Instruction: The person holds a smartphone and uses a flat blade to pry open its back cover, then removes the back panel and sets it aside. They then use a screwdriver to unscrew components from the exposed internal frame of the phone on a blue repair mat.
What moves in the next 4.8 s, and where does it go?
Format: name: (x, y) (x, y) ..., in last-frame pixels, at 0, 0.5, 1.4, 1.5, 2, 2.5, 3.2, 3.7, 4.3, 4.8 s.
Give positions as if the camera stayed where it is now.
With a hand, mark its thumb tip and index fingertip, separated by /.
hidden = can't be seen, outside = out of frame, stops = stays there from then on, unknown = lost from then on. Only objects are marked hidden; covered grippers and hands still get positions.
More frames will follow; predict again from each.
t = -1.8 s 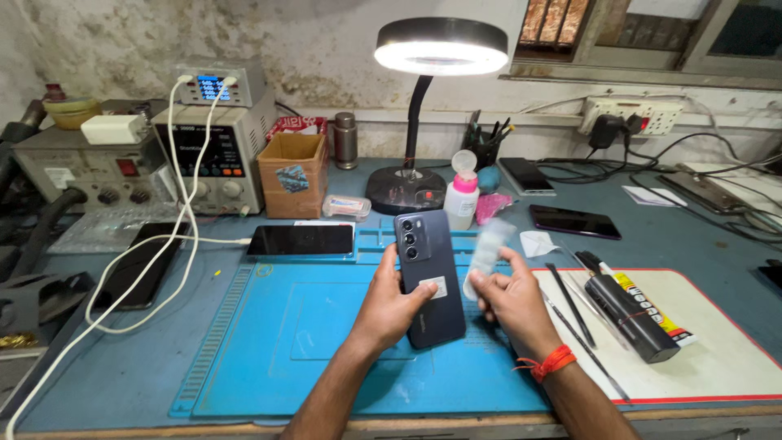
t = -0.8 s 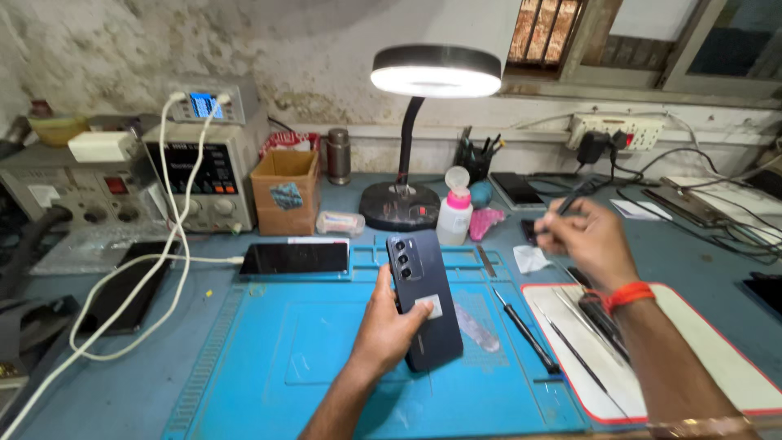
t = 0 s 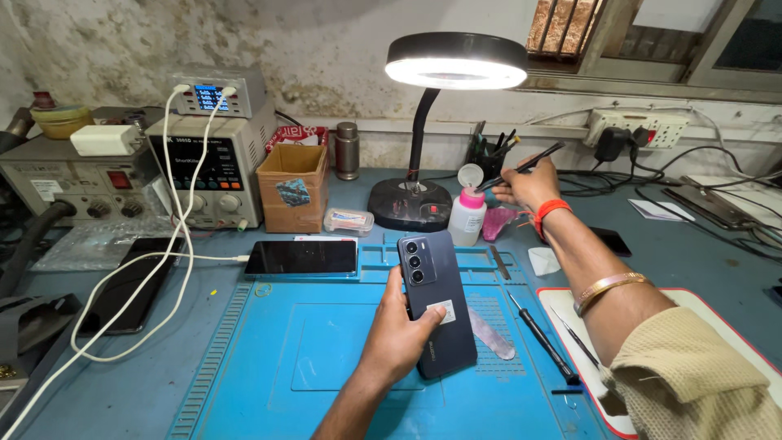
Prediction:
dark blue smartphone with white sticker: (436, 303) (437, 303) (433, 340) (433, 340) (433, 340) (433, 340) (433, 340) (440, 340) (402, 264) (385, 256)
black plastic spudger: (520, 167) (519, 169) (517, 157) (516, 155) (513, 153) (514, 155) (523, 170) (523, 196) (481, 250) (470, 260)
left hand: (441, 310)/(423, 270) (441, 308)/(426, 271) (492, 402)/(472, 352) (494, 404)/(473, 354) (508, 430)/(479, 367) (516, 433)/(481, 357) (459, 338)/(408, 271) (463, 339)/(410, 258) (392, 242)/(396, 241) (365, 232)/(373, 232)
right hand: (497, 163)/(518, 154) (493, 160)/(509, 156) (494, 159)/(513, 152) (492, 158)/(511, 151) (491, 158)/(509, 149) (492, 159)/(513, 147) (495, 162)/(500, 170) (517, 172)/(511, 180) (482, 241)/(478, 249) (468, 254)/(470, 256)

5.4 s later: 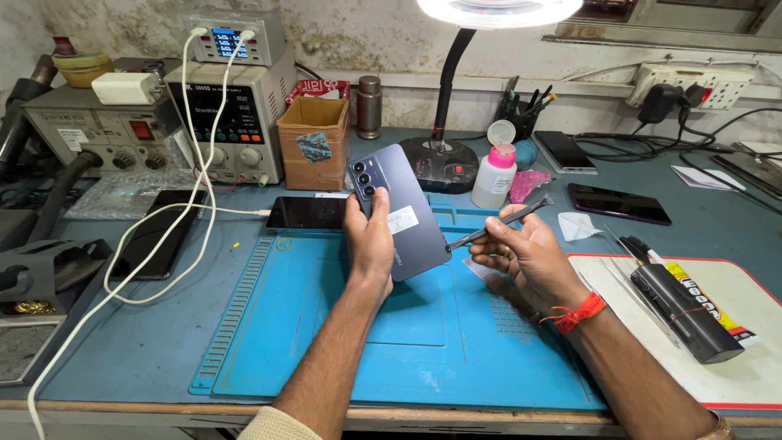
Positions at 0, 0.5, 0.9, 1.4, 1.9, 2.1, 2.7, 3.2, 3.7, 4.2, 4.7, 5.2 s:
dark blue smartphone with white sticker: (400, 214) (393, 212) (387, 210) (398, 213) (408, 216) (409, 217) (413, 223) stops
flat metal pry blade: (486, 276) (486, 276) (486, 276) (486, 276) (486, 276) (486, 276) (486, 276) (486, 276) (486, 276) (486, 276) (486, 276) (501, 287)
black plastic spudger: (497, 225) (496, 226) (496, 225) (501, 221) (502, 221) (503, 221) (504, 219) (509, 219) (512, 223) (512, 223) (583, 256) (577, 261)
left hand: (380, 190)/(386, 188) (372, 189)/(375, 183) (363, 190)/(369, 189) (377, 191)/(378, 186) (389, 192)/(395, 191) (391, 192)/(397, 191) (398, 196)/(404, 196) (402, 199)/(407, 198) (410, 197)/(412, 197) (410, 198)/(409, 195) stops
right hand: (497, 220)/(502, 218) (494, 222)/(501, 218) (493, 221)/(502, 216) (495, 219)/(502, 216) (497, 216)/(506, 213) (497, 215)/(506, 212) (497, 218)/(507, 208) (501, 209)/(509, 204) (503, 206)/(509, 213) (502, 207)/(512, 211) (564, 255)/(577, 238) (510, 303)/(521, 290)

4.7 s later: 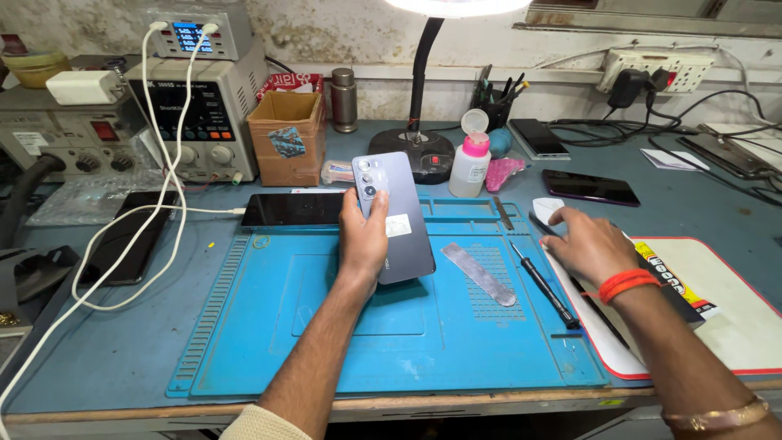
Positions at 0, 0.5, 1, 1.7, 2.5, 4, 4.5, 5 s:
dark blue smartphone with white sticker: (395, 218) (397, 219) (402, 218) (405, 206) (399, 195) stops
flat metal pry blade: (479, 274) (476, 271) (476, 269) (498, 221) (508, 221) (502, 227) (505, 229) (496, 232)
black plastic spudger: (557, 240) (562, 261) stops
left hand: (383, 192)/(383, 189) (384, 192)/(384, 188) (389, 192)/(390, 191) (407, 209)/(398, 189) (411, 222)/(391, 170) (416, 225)/(393, 171) (415, 225)/(396, 175) (422, 227)/(395, 171)
right hand: (543, 240)/(555, 223) (492, 289)/(503, 276) (498, 287)/(494, 265) (519, 230)/(514, 239) (485, 211)/(463, 223) (463, 232)/(462, 239) (460, 232)/(460, 232) (454, 237)/(454, 239)

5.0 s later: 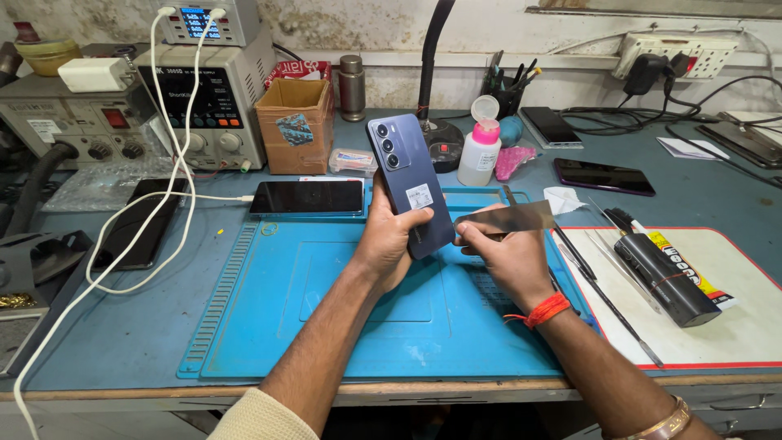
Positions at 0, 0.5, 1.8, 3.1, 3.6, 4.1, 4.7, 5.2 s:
dark blue smartphone with white sticker: (411, 186) (412, 188) (399, 185) (395, 186) (395, 187) (404, 192) (406, 192) (396, 189)
left hand: (430, 216)/(403, 160) (434, 216)/(414, 164) (417, 203)/(414, 172) (415, 206)/(408, 167) (419, 205)/(410, 169) (420, 215)/(419, 180) (422, 215)/(425, 181) (405, 193)/(431, 175)
right hand: (462, 227)/(462, 229) (458, 231)/(454, 234) (464, 226)/(459, 226) (463, 222)/(451, 226) (463, 223)/(447, 220) (459, 240)/(447, 244) (458, 242)/(445, 244) (467, 208)/(463, 232)

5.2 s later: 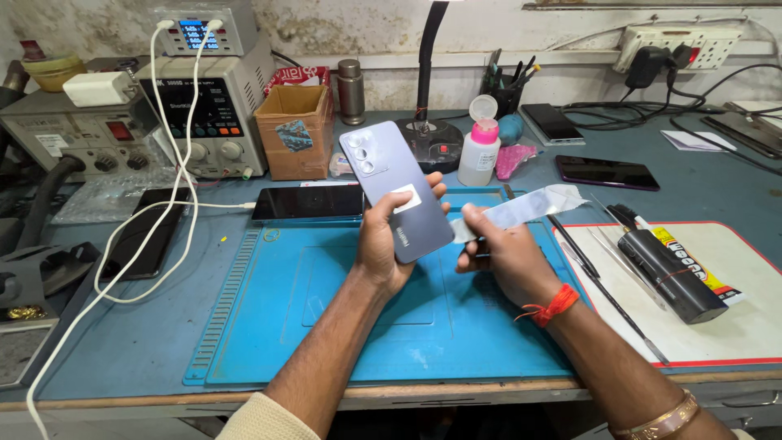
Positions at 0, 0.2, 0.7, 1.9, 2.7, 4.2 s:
dark blue smartphone with white sticker: (397, 191) (392, 194) (390, 203) (381, 198) (461, 216) (438, 223)
flat metal pry blade: (513, 213) (499, 223) (496, 230) (492, 237) (463, 124) (523, 177)
left hand: (406, 195)/(432, 176) (390, 185)/(423, 179) (382, 189)/(415, 187) (375, 198)/(389, 178) (497, 219)/(445, 129) (471, 212)/(468, 155)
right hand: (469, 208)/(466, 232) (462, 219)/(461, 246) (458, 228)/(453, 259) (451, 229)/(440, 248) (447, 191)/(457, 185) (468, 191)/(467, 177)

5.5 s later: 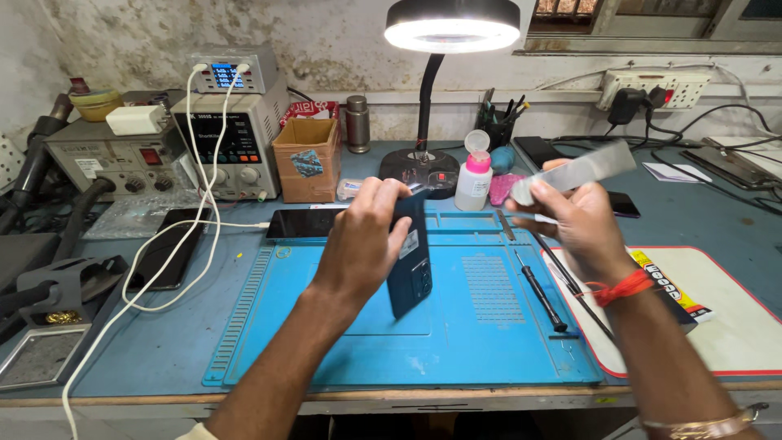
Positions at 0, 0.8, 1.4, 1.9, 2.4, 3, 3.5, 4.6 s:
dark blue smartphone with white sticker: (409, 252) (430, 270) (436, 262) (434, 263) (433, 260) (436, 261) (436, 259) (430, 266)
flat metal pry blade: (572, 174) (563, 264) (563, 264) (563, 264) (563, 264) (563, 264) hidden hidden
left hand: (410, 221)/(404, 196) (433, 233)/(443, 217) (448, 255)/(432, 214) (442, 250)/(427, 217) (440, 244)/(424, 211) (450, 259)/(429, 206) (442, 266)/(436, 200) (433, 217)/(433, 205)
right hand: (540, 187)/(541, 178) (451, 251)/(445, 245) (456, 236)/(451, 244) (454, 231)/(450, 240) (465, 221)/(461, 232) (461, 221)/(458, 233) (470, 213)/(468, 229) (449, 222)/(442, 190)

